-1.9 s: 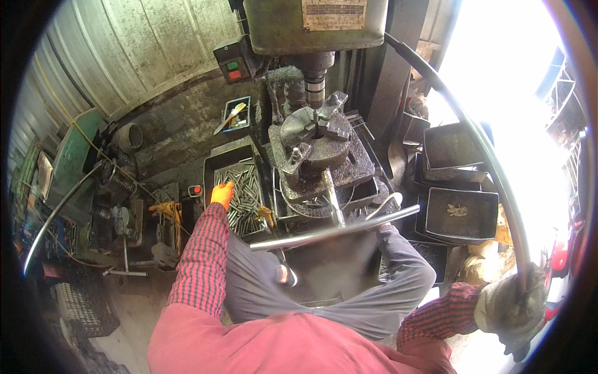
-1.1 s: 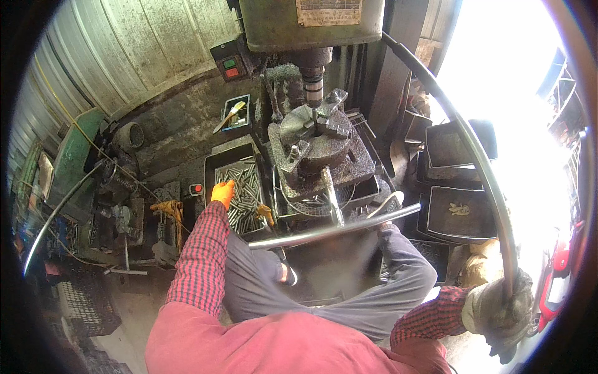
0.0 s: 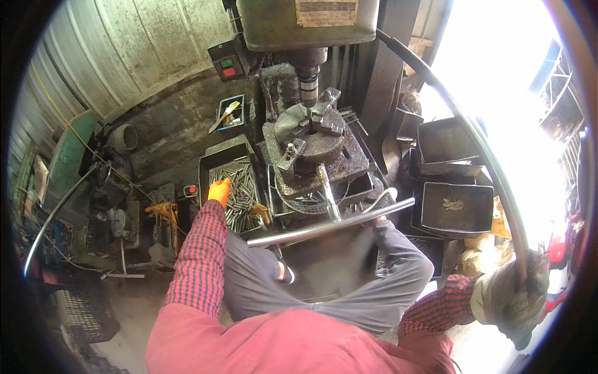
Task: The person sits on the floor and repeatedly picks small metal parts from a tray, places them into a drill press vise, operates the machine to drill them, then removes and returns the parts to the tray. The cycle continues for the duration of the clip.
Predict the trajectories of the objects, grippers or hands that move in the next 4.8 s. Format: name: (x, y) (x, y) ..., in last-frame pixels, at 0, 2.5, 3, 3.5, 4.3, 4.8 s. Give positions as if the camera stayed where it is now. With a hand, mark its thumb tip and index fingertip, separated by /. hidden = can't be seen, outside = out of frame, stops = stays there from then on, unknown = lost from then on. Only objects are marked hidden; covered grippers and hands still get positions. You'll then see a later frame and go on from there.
long curved drill press feed lever: (478, 138) hidden hidden (509, 93) stops
small steel pin: hidden hidden hidden hidden (275, 213) (243, 200)
left hand: (229, 178)/(230, 184) (220, 184)/(222, 190) (226, 215)/(224, 214) (227, 219)/(226, 217) (280, 221)/(277, 219) (294, 222)/(291, 218)

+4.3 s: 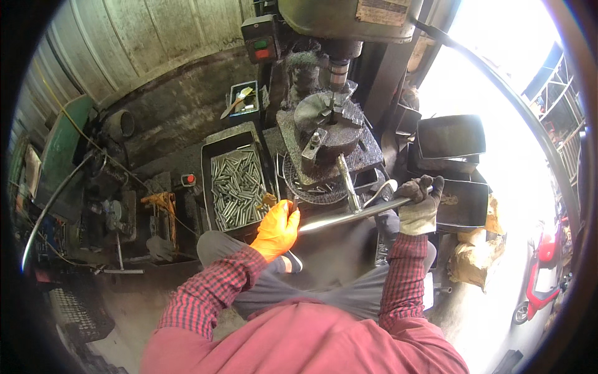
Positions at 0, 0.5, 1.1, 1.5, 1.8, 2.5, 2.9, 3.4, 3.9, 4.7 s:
small steel pin: (293, 203) (260, 190) (219, 172) (319, 97) (326, 98) (328, 102) (329, 103) (329, 102) (331, 108) (331, 108)
left hand: (296, 211)/(292, 209) (305, 212)/(300, 208) (223, 174)/(222, 165) (315, 100)/(316, 98) (325, 101)/(324, 101) (328, 110)/(324, 105) (329, 109)/(325, 105) (330, 109)/(325, 106) (267, 192)/(273, 188) (233, 155)/(234, 148)
right hand: (442, 177)/(431, 186) (442, 155)/(422, 167) (351, 209)/(354, 194) (316, 240)/(317, 206) (374, 218)/(393, 190) (323, 218)/(319, 216) (381, 221)/(390, 182) (378, 212)/(396, 160) (390, 184)/(412, 189) (388, 204)/(404, 202)

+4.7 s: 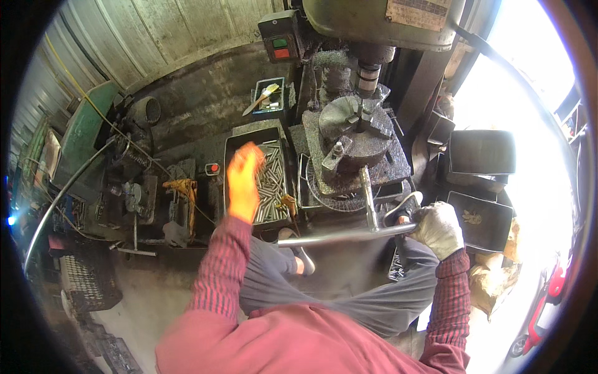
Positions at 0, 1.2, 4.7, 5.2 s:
left hand: (253, 154)/(255, 146) (252, 101)/(251, 101) (268, 184)/(266, 185) (278, 186)/(272, 183)

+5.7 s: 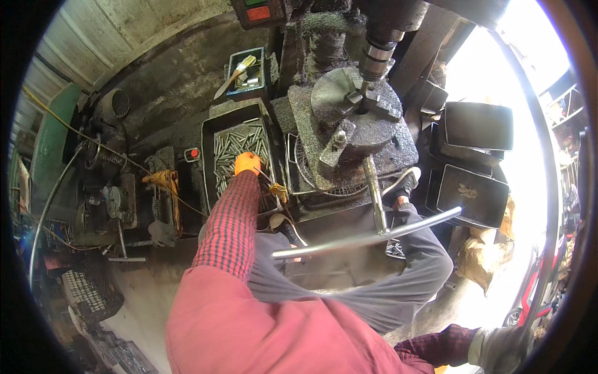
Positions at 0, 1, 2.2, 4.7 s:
long curved drill press feed lever: (545, 131) (520, 157) (538, 157) (576, 165)
left hand: (256, 156)/(253, 156) (217, 298)/(201, 293) (212, 153)/(204, 141) (315, 252)/(316, 225)

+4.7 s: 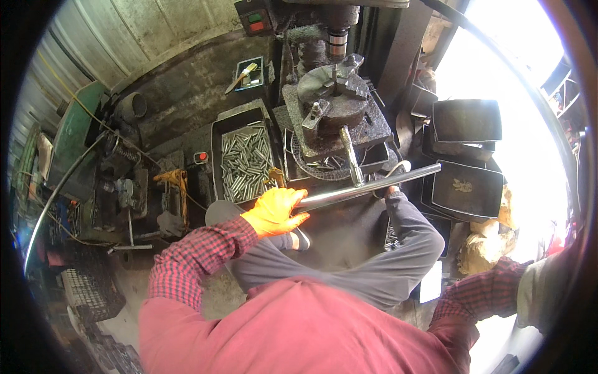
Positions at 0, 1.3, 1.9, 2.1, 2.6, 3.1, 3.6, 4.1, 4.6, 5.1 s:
long curved drill press feed lever: (534, 98) (531, 82) stops
small steel pin: (335, 80) (334, 76) (335, 75) (334, 75) (299, 69) (316, 62) (328, 70) (334, 74) stops
left hand: (306, 218)/(306, 193) (334, 83)/(326, 74) (337, 83)/(331, 81) (334, 81)/(331, 81) (296, 72)/(295, 71) (318, 63)/(321, 60) (328, 72)/(329, 70) (332, 81)/(331, 79) stops

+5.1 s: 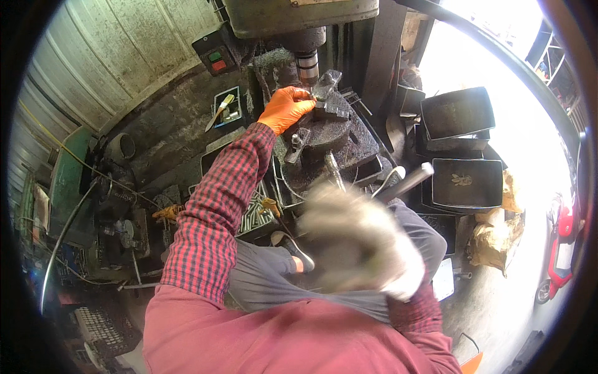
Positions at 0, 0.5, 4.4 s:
long curved drill press feed lever: (519, 71) (519, 71) (487, 91)
steel T-handle chuck key: (353, 213) (350, 216) (366, 220)
left hand: (314, 104)/(312, 101) (264, 202)/(269, 198) (251, 191)/(248, 191)
right hand: (321, 270)/(312, 217) (372, 188)/(398, 187) unknown

